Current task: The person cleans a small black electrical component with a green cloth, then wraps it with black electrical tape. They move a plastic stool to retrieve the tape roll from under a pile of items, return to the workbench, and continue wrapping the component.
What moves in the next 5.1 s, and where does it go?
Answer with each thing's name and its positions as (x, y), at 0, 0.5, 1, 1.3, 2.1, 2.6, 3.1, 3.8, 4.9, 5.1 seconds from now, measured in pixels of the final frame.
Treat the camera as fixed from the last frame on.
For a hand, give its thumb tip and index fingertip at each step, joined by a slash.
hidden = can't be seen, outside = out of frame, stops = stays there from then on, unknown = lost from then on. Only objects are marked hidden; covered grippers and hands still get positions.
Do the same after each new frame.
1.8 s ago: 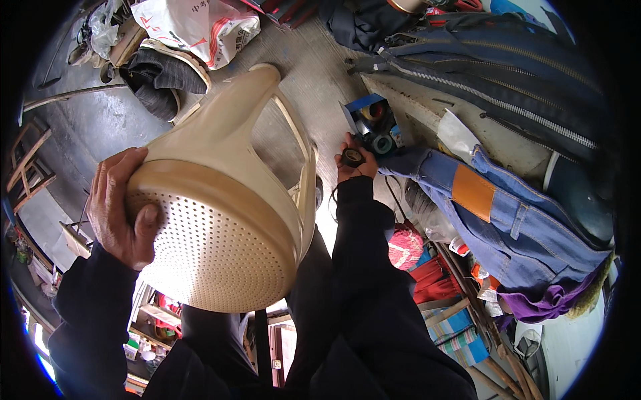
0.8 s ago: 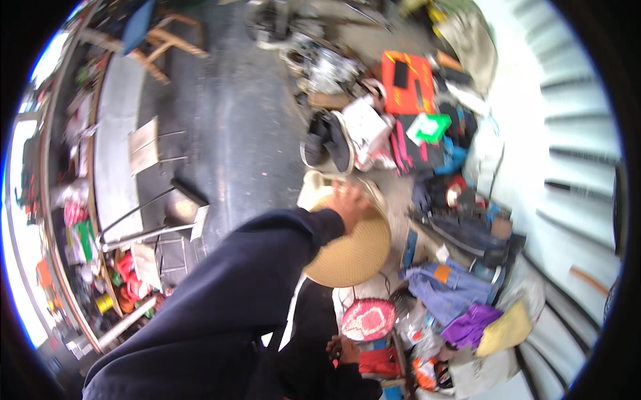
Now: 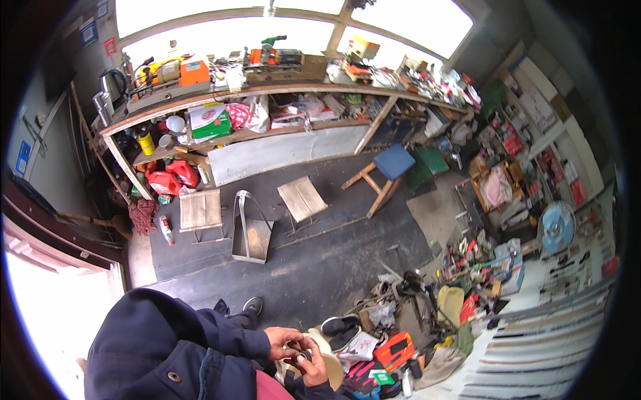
black electrical tape roll: (302, 352) (319, 273) (368, 213) (394, 187) (383, 124) (351, 101) (343, 70) (333, 60) (297, 49) (299, 47)
left hand: (297, 354)/(303, 347) (313, 274)/(315, 268) (370, 220)/(367, 219) (397, 189)/(393, 191) (382, 123)/(383, 127) (351, 102)/(351, 101) (346, 70)/(344, 70) (334, 60)/(333, 63) (297, 49)/(300, 52) (300, 48)/(303, 51)
right hand: (300, 357)/(304, 338) (321, 278)/(320, 272) (375, 211)/(365, 207) (398, 183)/(388, 182) (386, 123)/(378, 123) (352, 96)/(344, 100) (342, 71)/(335, 75) (339, 61)/(326, 60) (300, 54)/(294, 46) (302, 52)/(296, 43)

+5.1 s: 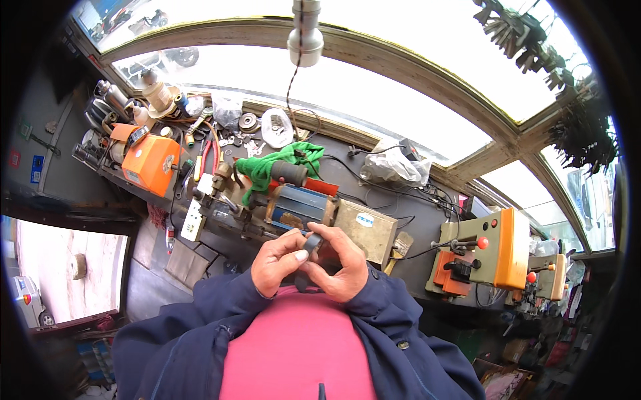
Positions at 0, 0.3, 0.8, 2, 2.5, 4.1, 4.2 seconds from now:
black electrical tape roll: (312, 244) (329, 248) (340, 238) (334, 221) (335, 220) (335, 236) (335, 236)
left hand: (302, 256)/(312, 260) (320, 258)/(330, 261) (332, 247)/(338, 254) (325, 224)/(333, 234) (323, 223)/(332, 234) (318, 237)/(319, 236) (318, 237)/(318, 236)
right hand: (306, 266)/(313, 224) (324, 269)/(332, 229) (333, 261)/(339, 221) (327, 241)/(336, 201) (326, 241)/(335, 200) (339, 250)/(327, 216) (339, 249)/(327, 216)

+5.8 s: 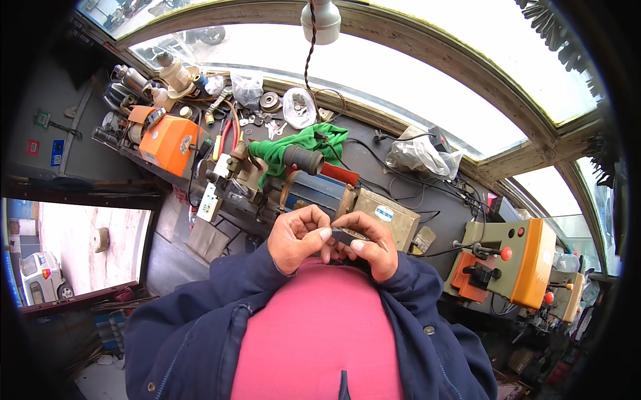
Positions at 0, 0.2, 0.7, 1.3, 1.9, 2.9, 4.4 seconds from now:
black electrical tape roll: (348, 237) (350, 238) (364, 234) (361, 236) (364, 234) (377, 238) (354, 227)
left hand: (327, 230)/(326, 231) (325, 229)/(324, 230) (316, 222)/(317, 222) (308, 225)/(311, 225) (293, 222)/(299, 220) (300, 229)/(300, 222) (264, 221)/(292, 224)
right hand: (356, 244)/(336, 227) (361, 241)/(336, 225) (385, 233)/(363, 233) (365, 229)/(361, 245) (367, 223)/(357, 237) (390, 233)/(378, 227) (351, 228)/(356, 228)

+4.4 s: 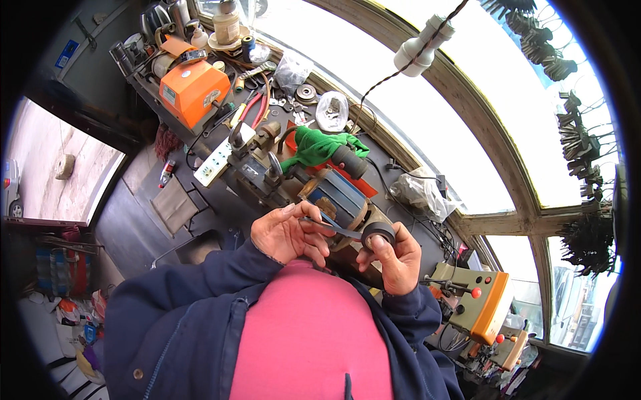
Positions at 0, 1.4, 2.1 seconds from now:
left hand: (289, 206)/(315, 217) (350, 253)/(359, 236) (358, 256)/(362, 250)

